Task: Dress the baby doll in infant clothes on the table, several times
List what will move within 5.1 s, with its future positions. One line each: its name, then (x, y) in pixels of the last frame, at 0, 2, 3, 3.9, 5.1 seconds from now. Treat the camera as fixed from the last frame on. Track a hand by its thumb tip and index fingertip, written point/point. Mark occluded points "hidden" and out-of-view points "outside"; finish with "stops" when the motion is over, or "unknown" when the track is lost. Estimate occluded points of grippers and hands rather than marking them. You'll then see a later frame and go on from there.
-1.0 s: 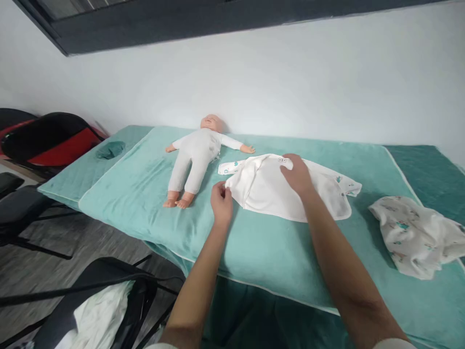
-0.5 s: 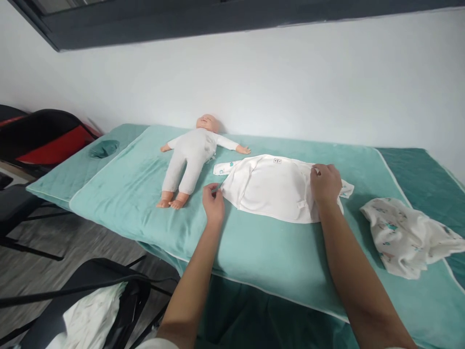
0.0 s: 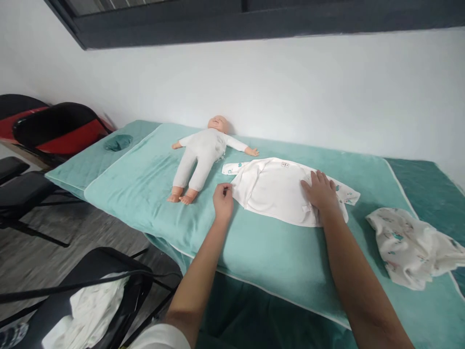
baby doll: (206, 149) (291, 181) (296, 179) (301, 184) (299, 184)
white printed baby shirt: (282, 192) (321, 202) (267, 192) stops
left hand: (230, 189)/(233, 187) (286, 179)/(283, 173) (259, 173)/(257, 169) (244, 168)/(239, 167) (249, 167)/(251, 170)
right hand: (304, 181)/(312, 173) (298, 146)/(313, 136) (258, 161)/(261, 155) (261, 168)/(268, 167) (324, 166)/(324, 164)

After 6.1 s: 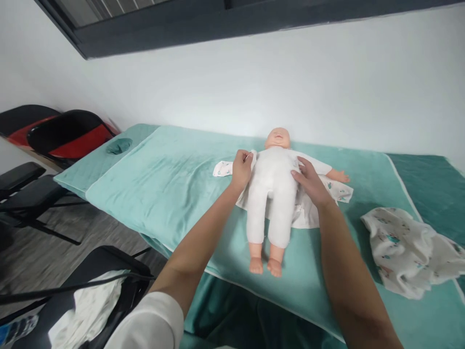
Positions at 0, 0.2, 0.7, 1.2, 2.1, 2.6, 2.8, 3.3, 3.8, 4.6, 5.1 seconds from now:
white printed baby shirt: (296, 199) (294, 201) (259, 170) (259, 179) (258, 180) (259, 178) (260, 180) (261, 179) (260, 175) (263, 179) (262, 180)
left hand: (251, 155)/(250, 158) (255, 149)/(254, 153) (284, 178)/(282, 180) (219, 177)/(217, 169) stops
right hand: (291, 171)/(295, 158) (283, 174)/(287, 159) (284, 173)/(288, 160) (284, 173)/(287, 162) (263, 156)/(263, 151) (266, 156)/(269, 150) (259, 171)/(265, 159) (271, 182)/(264, 167) (257, 196)/(253, 180) (280, 188)/(275, 170) (321, 172)/(329, 168)

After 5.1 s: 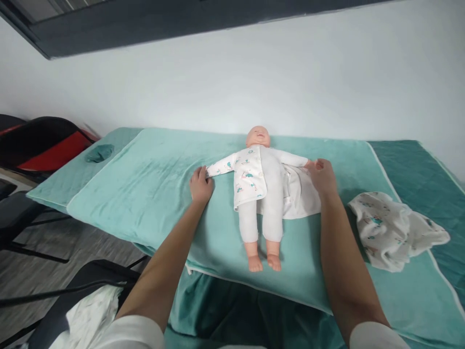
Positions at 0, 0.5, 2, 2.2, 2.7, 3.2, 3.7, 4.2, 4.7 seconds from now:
white printed baby shirt: (253, 176) (254, 175) (283, 192) (286, 184) (291, 182) (291, 182) (269, 165) (261, 171) (264, 169)
left hand: (207, 179)/(205, 168) (249, 165)/(253, 158) (288, 161)/(295, 154) (286, 160)/(292, 157) (285, 157)/(288, 157) (293, 166)/(293, 159) (264, 142)/(266, 142) (272, 153)/(269, 144) (262, 145)/(267, 139)
right hand: (309, 164)/(315, 159) (321, 163)/(326, 159) (297, 175)/(306, 180) (318, 159)/(323, 167) (334, 150)/(321, 159) (307, 156)/(301, 157) (284, 172)/(275, 168) (270, 196)/(267, 171) (273, 185)/(269, 181)

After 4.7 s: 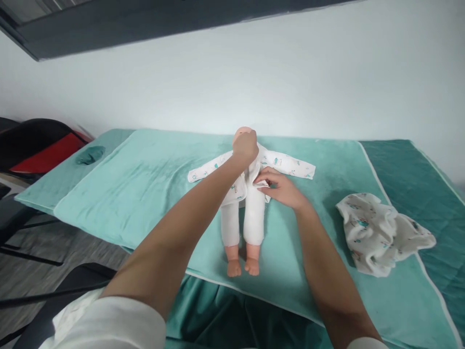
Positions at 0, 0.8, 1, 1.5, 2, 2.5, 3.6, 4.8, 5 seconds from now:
left hand: (251, 146)/(256, 140) (238, 156)/(245, 149) (236, 158)/(242, 149) (222, 191)/(220, 178) (225, 210)/(224, 193) (214, 209)/(218, 201) (217, 182)/(222, 183) (222, 163)/(231, 163) (208, 162)/(217, 160)
right hand: (258, 188)/(254, 183) (260, 198)/(249, 187) (261, 202)/(248, 189) (258, 204)/(267, 175) (267, 202)/(271, 193) (277, 208)/(277, 196) (276, 178)/(274, 177) (276, 167)/(271, 166) (293, 167)/(286, 165)

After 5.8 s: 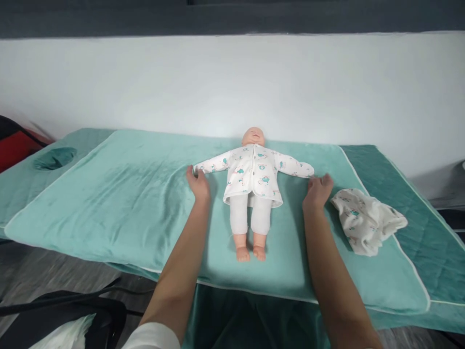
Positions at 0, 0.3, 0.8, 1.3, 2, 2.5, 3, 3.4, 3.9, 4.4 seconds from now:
white printed baby shirt: (253, 173) (252, 172) (253, 172) (253, 172) (254, 178) (253, 180) (251, 186) (240, 191) stops
white printed baby pants: (365, 220) (365, 220) (365, 220) (365, 220) (365, 220) (365, 220) (367, 216) (322, 212) (242, 213) (223, 211)
right hand: (311, 177)/(321, 171) (309, 168)/(314, 165) (320, 167)/(321, 160) (307, 173)/(311, 165) (278, 204)/(273, 191) (285, 205)/(284, 192) (335, 214)/(347, 201) (323, 211)/(327, 206) (244, 203)/(245, 197) (240, 220)/(235, 181)

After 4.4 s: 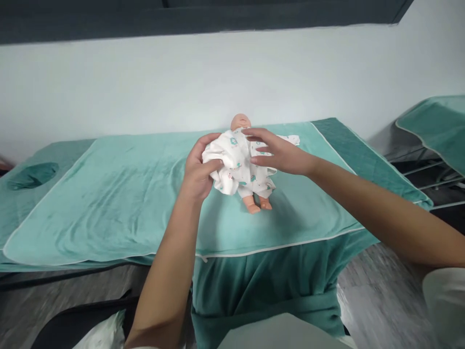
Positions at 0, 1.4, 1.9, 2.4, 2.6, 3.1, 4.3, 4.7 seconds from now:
white printed baby pants: (236, 165) (235, 175) (239, 172) (250, 174) (244, 174) (253, 175) (260, 207) (260, 203)
left hand: (225, 160)/(218, 137) (234, 148)/(237, 145) (224, 146)/(234, 140) (251, 172)/(253, 163) (245, 164)/(246, 154) (255, 174)/(257, 171) (268, 197)/(268, 199) (267, 202)/(266, 192)
right hand: (251, 162)/(242, 138) (240, 173)/(234, 169) (242, 169)/(235, 172) (253, 132)/(243, 146) (250, 156)/(244, 157) (257, 152)/(255, 149) (273, 198)/(272, 195) (273, 194)/(276, 190)

